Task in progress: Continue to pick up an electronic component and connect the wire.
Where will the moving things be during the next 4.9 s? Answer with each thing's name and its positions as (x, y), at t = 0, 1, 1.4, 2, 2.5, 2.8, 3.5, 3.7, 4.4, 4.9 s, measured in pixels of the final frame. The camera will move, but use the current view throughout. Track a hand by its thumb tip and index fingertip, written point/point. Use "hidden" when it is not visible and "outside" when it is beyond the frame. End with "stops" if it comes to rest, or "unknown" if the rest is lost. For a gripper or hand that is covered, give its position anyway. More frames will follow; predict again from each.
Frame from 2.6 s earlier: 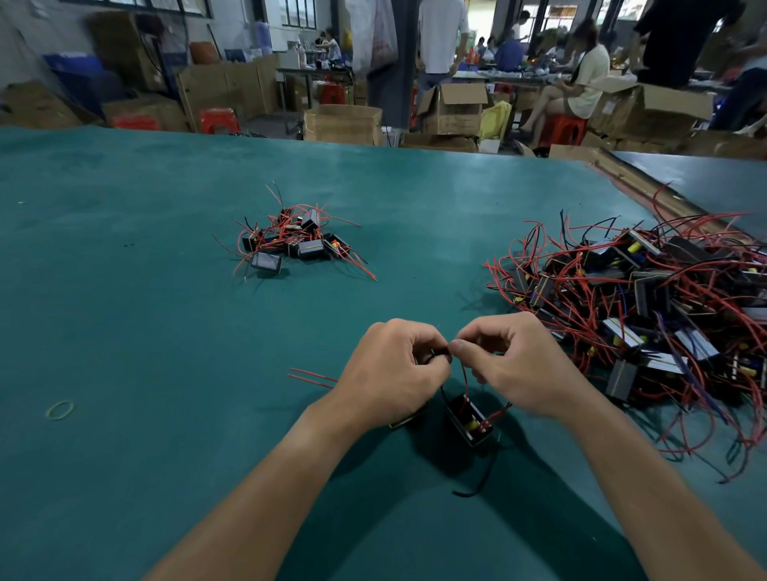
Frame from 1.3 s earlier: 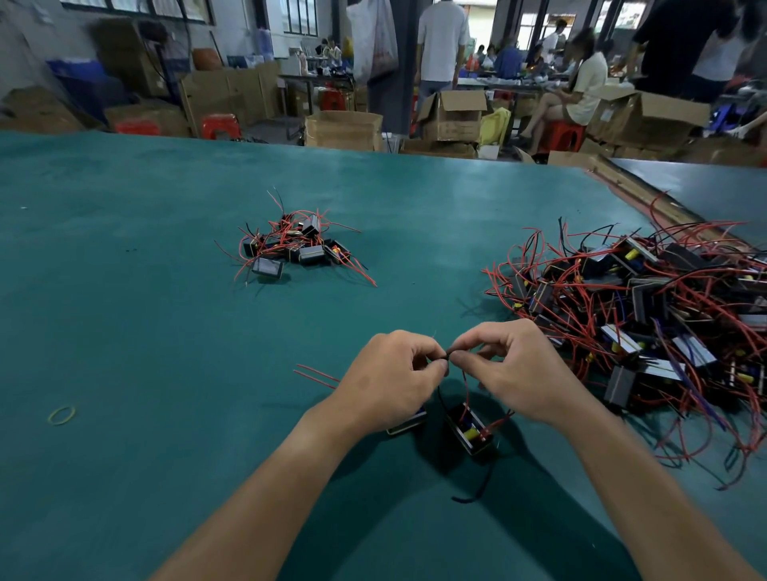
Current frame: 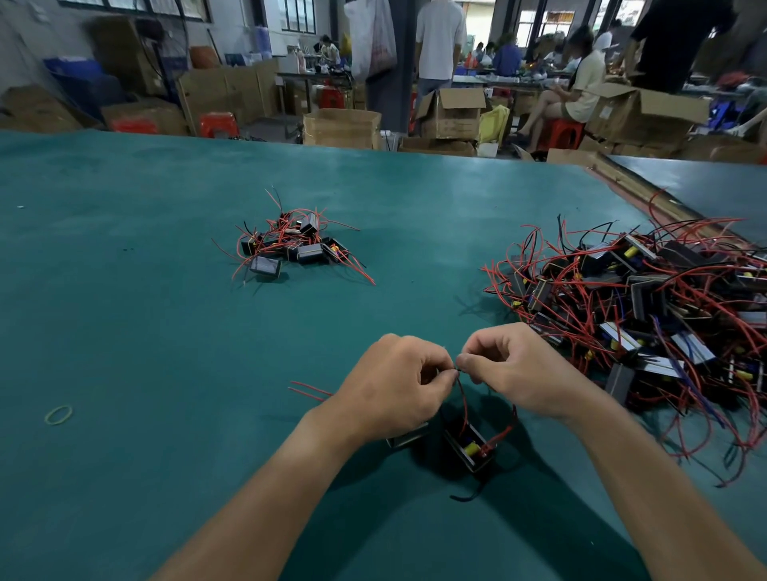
black wired electronic module: (407, 436) (409, 432) (408, 432) (407, 430) (407, 429) (405, 425) (404, 421) (403, 420) (397, 417) (394, 409)
black wired electronic module: (470, 446) (470, 441) (465, 440) (462, 441) (465, 444) (460, 439) (454, 432) (453, 433) (456, 432) (450, 425)
left hand: (453, 369)/(447, 387) (447, 358)/(442, 377) (446, 357)/(442, 373) (444, 362)/(445, 377) (446, 363)/(447, 383) (439, 353)/(438, 376) (441, 354)/(442, 368) (446, 356)/(446, 362) (448, 347)/(427, 367) (407, 322)/(419, 320)
right hand: (452, 358)/(467, 379) (450, 352)/(462, 363) (450, 365)/(452, 369) (457, 380)/(455, 376) (455, 360)/(459, 365) (449, 343)/(461, 343) (448, 358)/(447, 363) (451, 362)/(453, 371) (481, 315)/(483, 330) (453, 370)/(454, 360)

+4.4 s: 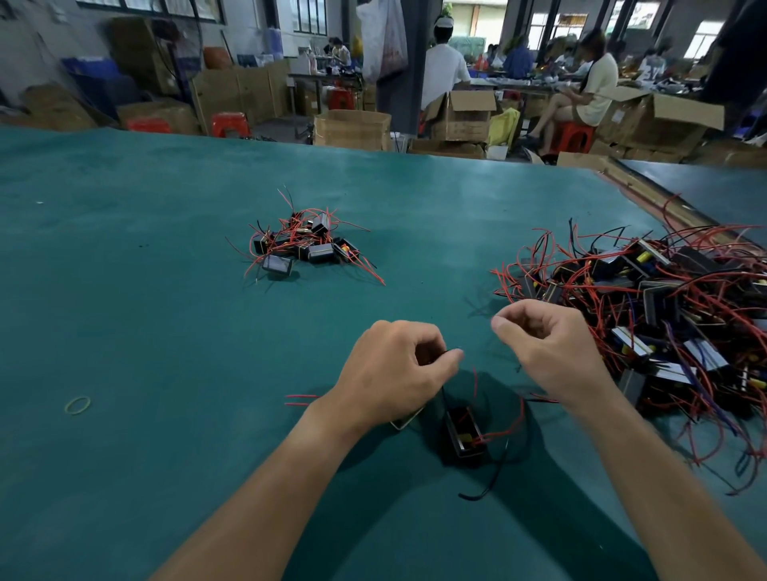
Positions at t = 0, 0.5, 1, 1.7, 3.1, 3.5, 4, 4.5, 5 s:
black wired electronic module: (406, 417) (403, 408) (406, 408) (421, 415) (423, 418) stops
left hand: (458, 349)/(437, 367) (418, 322)/(429, 321) (434, 354)/(425, 351) (459, 365)/(438, 347) (467, 375)/(469, 356) (474, 372)/(473, 358) (466, 360)/(459, 355) (467, 367)/(466, 358) (474, 372)/(466, 358)
right hand: (492, 318)/(494, 332) (463, 371)/(463, 361) (463, 355)/(456, 347) (464, 355)/(455, 348) (460, 363)/(471, 361) (461, 363)/(468, 364) (466, 359)/(468, 360) (462, 359)/(469, 365) (465, 359)/(458, 346)

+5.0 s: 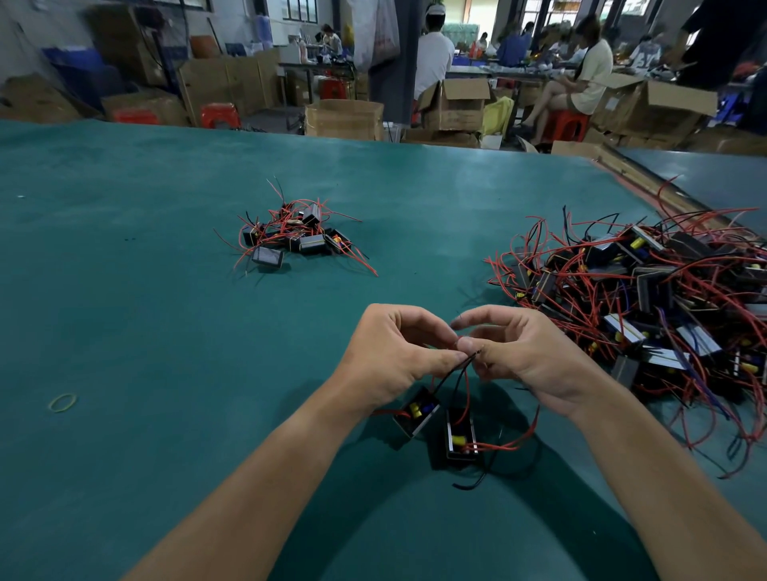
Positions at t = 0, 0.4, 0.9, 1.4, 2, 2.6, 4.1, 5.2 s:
black wired electronic module: (417, 412) (410, 411) (408, 409) (407, 409) (404, 417) (396, 417) (391, 407) (391, 410)
black wired electronic module: (460, 437) (457, 437) (456, 435) (457, 436) (457, 440) (456, 442) (457, 449) (460, 453)
left hand: (466, 361)/(458, 346) (460, 361)/(456, 346) (455, 360)/(454, 343) (457, 361)/(453, 346) (453, 352)/(448, 355) (449, 351)/(450, 361) (454, 351)/(453, 356) (458, 354)/(455, 359)
right hand: (457, 348)/(450, 334) (452, 344)/(455, 321) (449, 341)/(447, 334) (452, 345)/(452, 346) (450, 349)/(452, 352) (464, 377)/(451, 352) (452, 353)/(452, 353) (460, 362)/(462, 359)

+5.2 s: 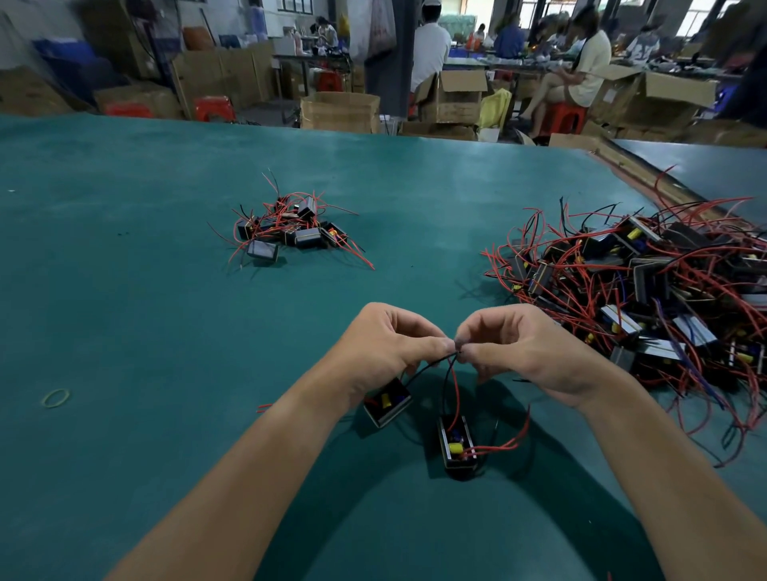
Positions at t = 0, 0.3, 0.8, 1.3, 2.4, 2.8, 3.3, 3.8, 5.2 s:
black wired electronic module: (387, 403) (387, 404) (387, 407) (392, 405) (386, 401) (386, 400) (387, 400) (388, 402) (470, 308)
black wired electronic module: (457, 444) (454, 440) (455, 441) (457, 441) (454, 437) (455, 435) (453, 434) (456, 434) (481, 325)
left hand: (454, 346)/(451, 351) (447, 343)/(450, 351) (449, 346)/(453, 355) (461, 358)/(464, 358) (446, 338)/(448, 342) (447, 337)/(450, 342) (447, 339)/(451, 344) (446, 340)/(449, 347) (412, 315)/(415, 304)
right hand: (456, 354)/(458, 351) (455, 363)/(455, 343) (451, 346)/(456, 351) (468, 353)/(470, 360) (448, 332)/(449, 334) (448, 338)/(445, 337) (449, 342)/(444, 339) (449, 341)/(444, 342) (528, 273)/(523, 274)

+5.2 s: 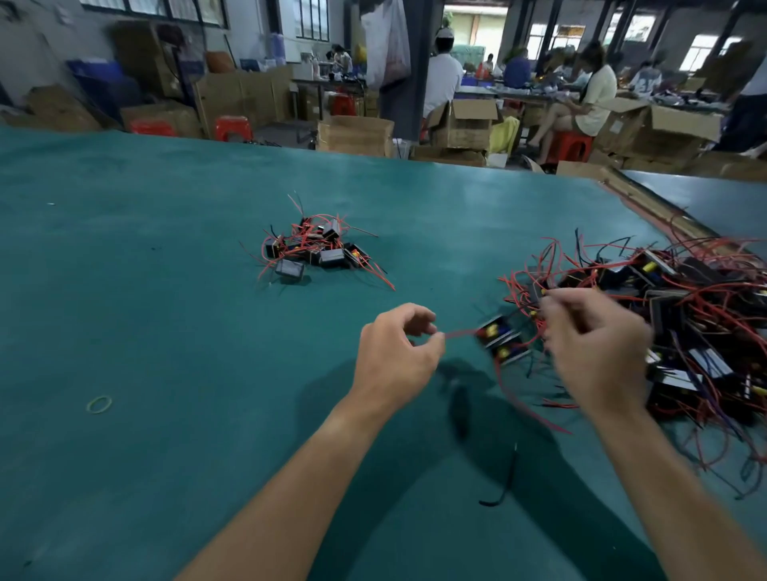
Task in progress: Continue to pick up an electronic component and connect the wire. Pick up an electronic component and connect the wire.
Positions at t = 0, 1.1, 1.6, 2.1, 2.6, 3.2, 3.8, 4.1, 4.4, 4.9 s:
black wired electronic module: (494, 332) (509, 310) stops
black wired electronic module: (509, 350) (542, 319) stops
black wired electronic module: hidden hidden hidden hidden (427, 345) (419, 372) (425, 387) (498, 390) (425, 355) (418, 355)
black module with blue and red wires: hidden hidden hidden hidden hidden (447, 339) (448, 332) (472, 294) (474, 307) (472, 330)
small bunch of wired modules: (318, 248) (331, 239) (342, 242) (353, 248) (346, 250) stops
left hand: (436, 336)/(439, 325) (316, 270)/(320, 234) (342, 260)/(341, 262) (339, 251)/(325, 228) (432, 327)/(437, 304) (416, 340)/(433, 326) (408, 335)/(410, 324) (422, 365)/(426, 368) (404, 302)/(409, 309) (442, 327)/(436, 341)
right hand: (549, 300)/(544, 301) (462, 361)/(474, 326) (470, 359)/(492, 322) (474, 357)/(491, 322) (466, 354)/(471, 321) (468, 365)/(467, 367) (468, 361)/(461, 359) (493, 323)/(484, 314) (514, 311)/(495, 291) (465, 356)/(456, 357)

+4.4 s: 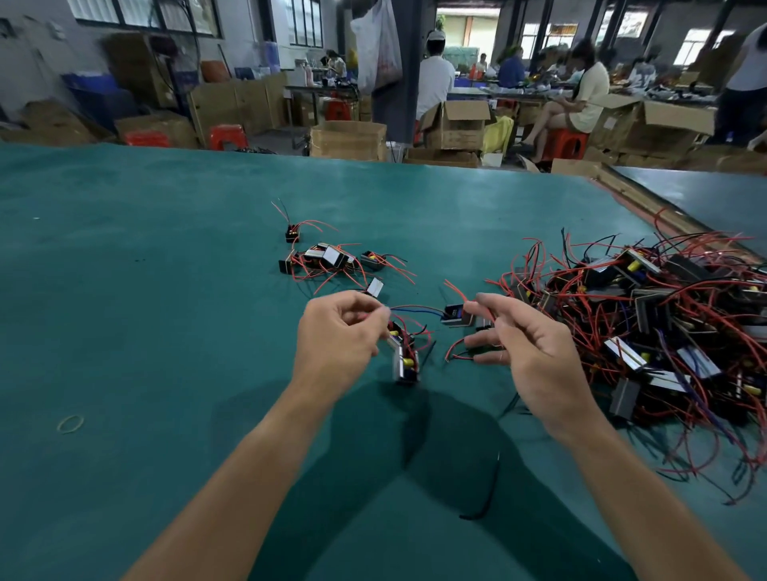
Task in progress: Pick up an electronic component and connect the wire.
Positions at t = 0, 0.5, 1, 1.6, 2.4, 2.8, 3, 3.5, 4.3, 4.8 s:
black wired electronic module: (406, 365) (401, 366) (396, 366) (396, 372) (396, 382) (406, 376) (391, 403) (396, 400) (408, 379) (437, 381)
black module with blue and red wires: (455, 315) (454, 339) (452, 337) (426, 359) (486, 433) (479, 375) (498, 385) (467, 417) (483, 430) (485, 430)
black wired electronic module: (393, 332) (394, 331) (395, 330) (349, 309) stops
left hand: (385, 311)/(389, 319) (424, 336)/(418, 350) (406, 372)/(418, 348) (406, 328)/(388, 343) (388, 342)/(380, 349) (432, 384)/(423, 366) (414, 374)/(411, 363) (394, 361)/(403, 355) (395, 344)/(392, 335) (414, 355)/(419, 275)
right hand: (497, 318)/(475, 298) (448, 365)/(437, 367) (462, 358)/(457, 353) (468, 328)/(450, 343) (471, 327)/(456, 348) (516, 305)/(502, 315) (505, 311)/(494, 341) (444, 375)/(455, 392) (451, 369)/(450, 384) (452, 358)/(462, 379)

